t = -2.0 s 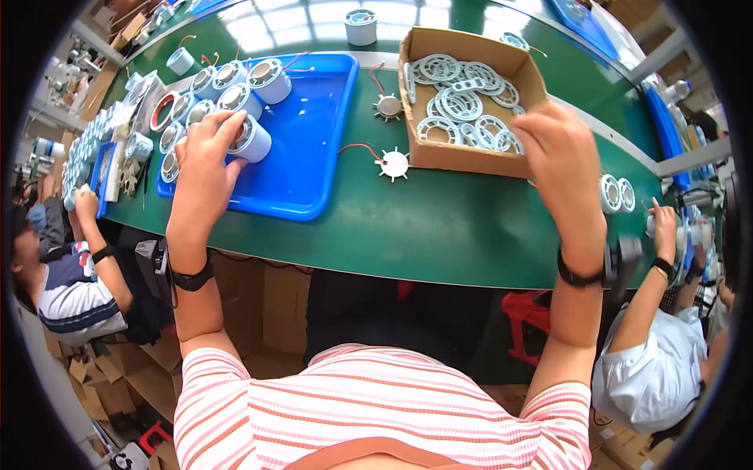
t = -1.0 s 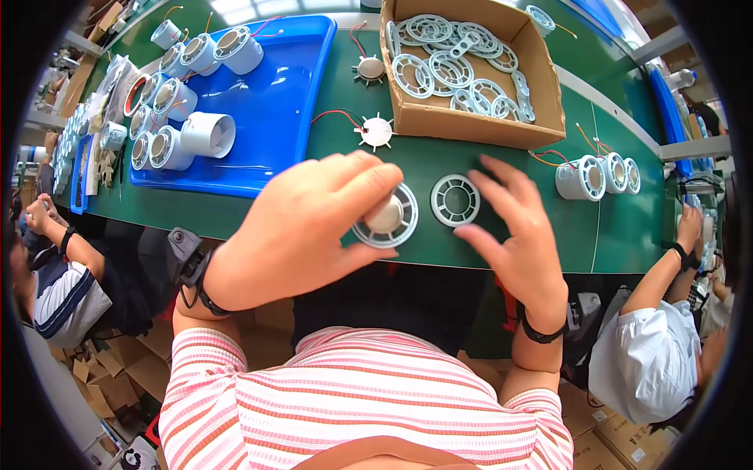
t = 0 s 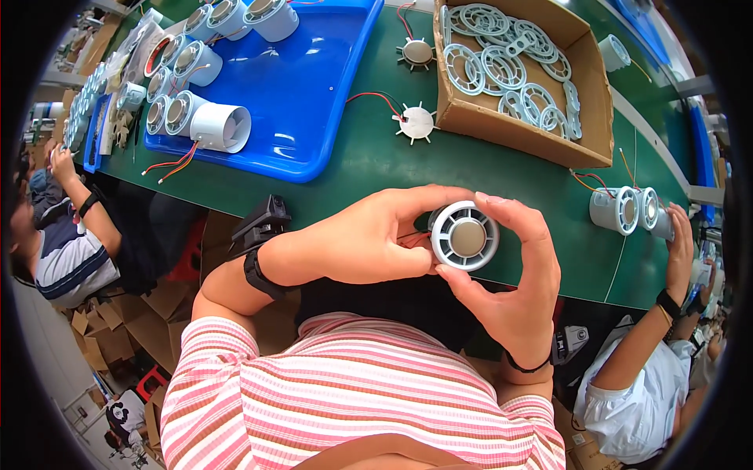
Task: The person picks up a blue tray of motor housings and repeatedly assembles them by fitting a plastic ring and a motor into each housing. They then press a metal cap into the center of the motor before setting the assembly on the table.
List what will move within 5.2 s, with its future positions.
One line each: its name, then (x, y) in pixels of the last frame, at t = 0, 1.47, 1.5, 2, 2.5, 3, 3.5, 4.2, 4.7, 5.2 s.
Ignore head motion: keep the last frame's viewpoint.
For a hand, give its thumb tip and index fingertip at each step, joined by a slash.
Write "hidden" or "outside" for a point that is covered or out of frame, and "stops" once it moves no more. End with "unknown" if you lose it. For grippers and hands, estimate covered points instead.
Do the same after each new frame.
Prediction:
light blue motor housing: (461, 234) (632, 215) (634, 215) (636, 219) (637, 224) (639, 230) (639, 230) (639, 230) hidden hidden
light blue motor housing: (221, 127) (262, 106) (268, 107) (275, 116) (418, 206) (430, 202) (443, 213) (458, 232) (458, 232) (456, 226)
light blue spoked plastic ring: (465, 236) (631, 211) (634, 211) (638, 217) (642, 224) (646, 233) (646, 233) hidden hidden hidden
light blue spoked plastic ring: hidden hidden hidden hidden (543, 116) (497, 206) (509, 210) (463, 236) (458, 235) (455, 227)
left hand: (446, 263)/(475, 202) (257, 132)/(251, 96) (263, 136)/(262, 101) (297, 131)/(279, 75) (416, 232)/(453, 172) (428, 245)/(460, 168) (432, 250)/(450, 161) (453, 262)/(479, 200) (452, 238)/(466, 198) (448, 221)/(463, 191)
right hand: (453, 265)/(487, 201) (568, 204)/(599, 175) (573, 204)/(603, 175) (599, 152)/(609, 133) (562, 114)/(563, 101) (492, 240)/(489, 220) (483, 250)/(501, 196) (459, 267)/(457, 203) (455, 267)/(453, 202) (452, 266)/(449, 202)

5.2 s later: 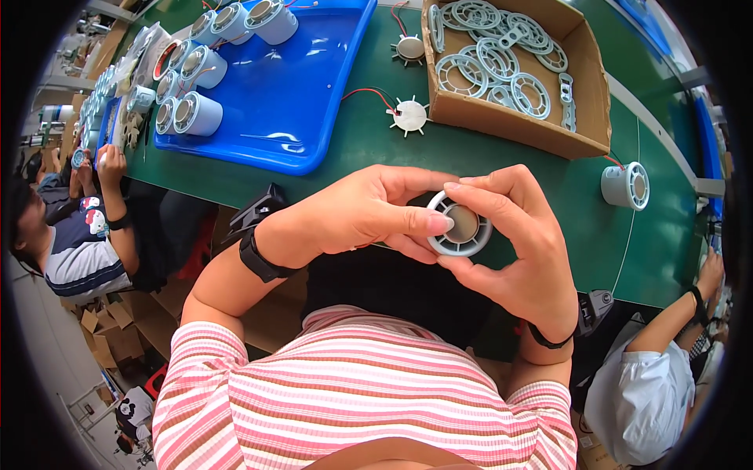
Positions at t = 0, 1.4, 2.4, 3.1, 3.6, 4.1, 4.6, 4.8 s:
light blue motor housing: (459, 222) hidden (647, 197) (647, 197) (647, 197) (647, 197) hidden hidden
light blue motor housing: (198, 115) (378, 203) (458, 217) (470, 223) (469, 224) (476, 220) (634, 195) (636, 195)
light blue motor housing: (167, 115) (167, 115) (167, 115) (167, 115) (167, 115) (167, 115) (184, 115) (203, 108)
light blue spoked plastic ring: (459, 223) hidden (657, 199) (657, 199) (657, 199) hidden hidden hidden
light blue spoked plastic ring: (529, 96) (538, 101) (519, 214) (472, 224) (471, 223) (477, 221) (649, 196) (651, 196)
left hand: (449, 216)/(466, 187) (351, 204)/(379, 138) (448, 251)/(471, 189) (452, 253)/(483, 190) (455, 240)/(478, 190) (465, 223)/(479, 187) (197, 120)/(185, 96) (209, 126)/(204, 87)
right hand: (455, 262)/(450, 197) (544, 86)/(547, 78) (500, 241)/(525, 186) (467, 252)/(486, 186) (462, 259)/(487, 190) (473, 250)/(495, 185) (633, 203)/(657, 182) (604, 128)/(611, 113)

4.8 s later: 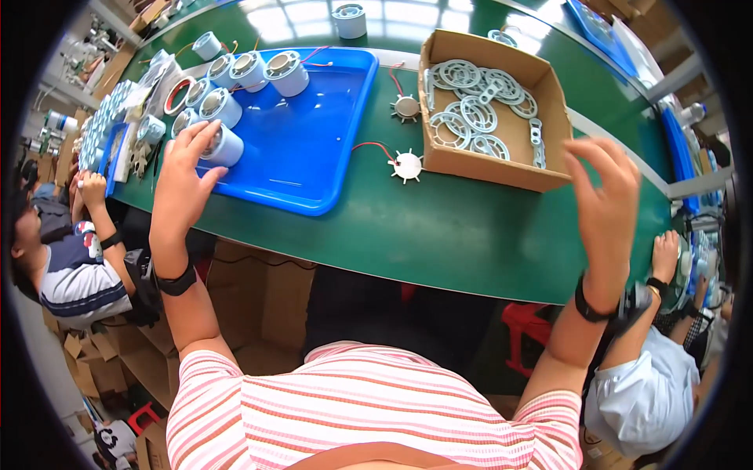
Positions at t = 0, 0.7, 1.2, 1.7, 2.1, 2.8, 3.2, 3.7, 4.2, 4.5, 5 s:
light blue motor housing: (220, 143) (388, 238) (439, 242) (455, 243) (457, 245) (580, 216) (616, 203) (616, 203) (616, 203) (616, 203) hidden
light blue motor housing: (220, 108) (220, 108) (220, 108) (220, 108) (220, 108) (226, 108) (243, 119) (387, 237) (405, 239) (449, 252) (465, 249)
light blue spoked plastic ring: hidden (516, 195) (490, 240) (458, 245) (459, 248) (594, 214) (621, 199) (621, 199) hidden hidden hidden
light blue spoked plastic ring: hidden hidden hidden hidden hidden hidden hidden (475, 116) (498, 232) (498, 237) (467, 257)
left hand: (220, 162)/(219, 123) (388, 254)/(376, 195) (431, 272)/(439, 207) (448, 274)/(462, 213) (453, 243)/(461, 219) (229, 104)/(229, 81) (236, 135)/(242, 94) (383, 262)/(406, 206) (386, 273)/(419, 214) (435, 284)/(455, 222) (453, 277)/(471, 221)
right hand: (573, 159)/(578, 146) (549, 176)/(544, 159) (486, 259)/(495, 225) (451, 274)/(480, 197) (455, 277)/(474, 213) (585, 228)/(613, 195) (503, 117)/(500, 107) (513, 134)/(506, 114) (509, 253)/(506, 219) (488, 262)/(498, 218) (453, 275)/(481, 234)

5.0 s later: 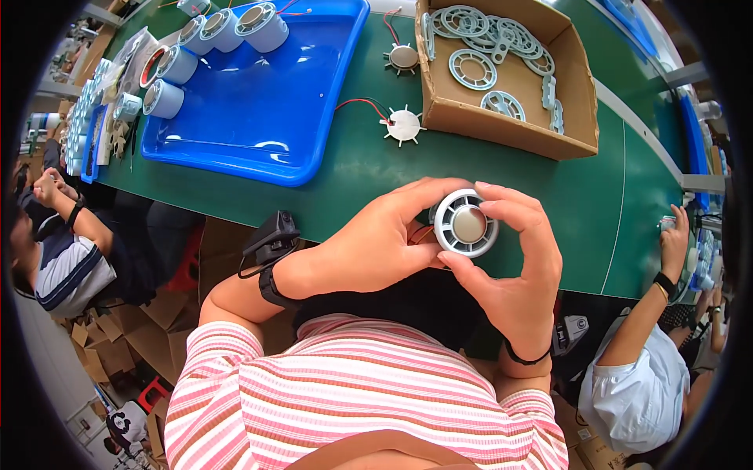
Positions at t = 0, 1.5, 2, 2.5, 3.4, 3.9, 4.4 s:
light blue motor housing: (464, 222) (645, 199) (645, 199) (645, 199) (645, 199) (645, 199) hidden
light blue motor housing: (164, 99) (165, 100) (349, 164) (405, 218) (444, 218) (460, 228) (460, 226)
light blue spoked plastic ring: (467, 223) (640, 200) (640, 200) (640, 200) (640, 200) hidden hidden
light blue spoked plastic ring: (472, 69) (472, 69) (472, 71) (502, 204) (478, 216) (464, 228) (462, 226)
left hand: (450, 251)/(471, 188) (184, 97)/(162, 79) (356, 189)/(355, 109) (392, 256)/(437, 180) (438, 253)/(457, 184) (453, 255)/(474, 190) (455, 225)/(466, 190)
right hand: (449, 251)/(483, 205) (627, 172)/(646, 166) (481, 82)/(487, 81) (525, 206)/(526, 177) (454, 241)/(496, 167) (438, 254)/(477, 189) (433, 255)/(475, 188)

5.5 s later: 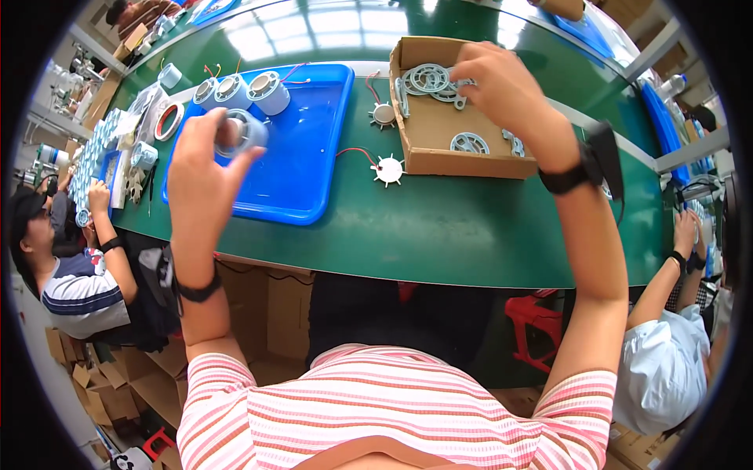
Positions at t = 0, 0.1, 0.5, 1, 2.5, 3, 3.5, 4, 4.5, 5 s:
light blue motor housing: (240, 134) (302, 162) (398, 239) (400, 241) (502, 225) (606, 195) stops
light blue motor housing: (269, 93) (269, 93) (269, 93) (269, 93) (269, 93) (272, 120) (350, 170) (396, 224) (417, 228) (419, 229)
light blue spoked plastic ring: (429, 79) (432, 80) (482, 144) (470, 229) (509, 223) (613, 191) stops
light blue spoked plastic ring: hidden hidden hidden hidden hidden hidden (516, 84) (473, 224) (446, 270) (450, 271)
left hand: (257, 160)/(235, 121) (307, 186)/(283, 135) (401, 265)/(401, 209) (406, 275)/(415, 214) (364, 159)/(366, 120) (291, 97)/(269, 87) (353, 205)/(376, 157) (391, 250)/(405, 191) (418, 260)/(433, 196) (418, 263)/(432, 193)
right hand: (464, 85)/(459, 75) (447, 83)/(441, 76) (506, 137)/(498, 113) (484, 249)/(483, 213) (493, 244)/(524, 202) (520, 101)/(518, 91) (530, 92)/(526, 79) (486, 231)/(490, 195) (464, 251)/(471, 210) (445, 297)/(439, 255)

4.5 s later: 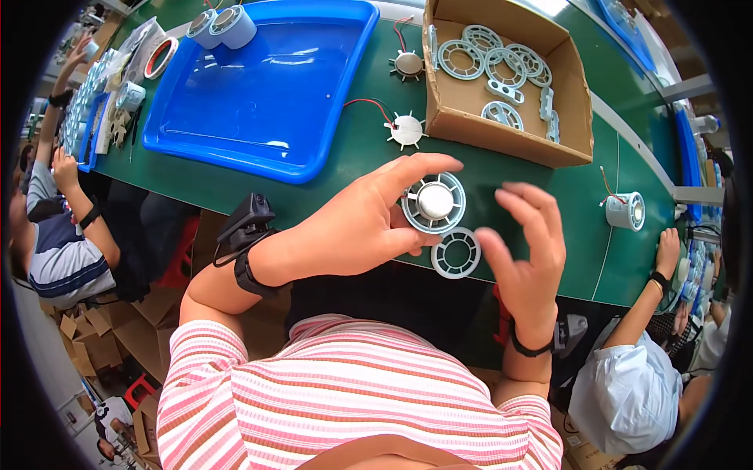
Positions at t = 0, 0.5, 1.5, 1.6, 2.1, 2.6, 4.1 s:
light blue motor housing: (433, 201) (436, 202) (459, 228) (458, 228) (461, 225) (606, 216) (618, 221)
light blue motor housing: (233, 27) (233, 27) (233, 27) (233, 27) (233, 27) (235, 24) (416, 213)
light blue spoked plastic ring: (455, 253) (458, 252) (461, 231) (460, 231) (461, 227) (615, 214) (622, 223)
left hand: (428, 236)/(456, 167) (426, 240)/(456, 164) (440, 255)/(469, 201) (447, 248)/(471, 200) (455, 229)/(464, 198) (236, 34)/(255, 2) (403, 244)/(431, 178)
right hand: (477, 234)/(497, 193) (446, 276)/(450, 233) (436, 266)/(478, 217) (437, 266)/(478, 220) (437, 258)/(477, 215) (594, 223)/(619, 204) (504, 227)/(505, 187)

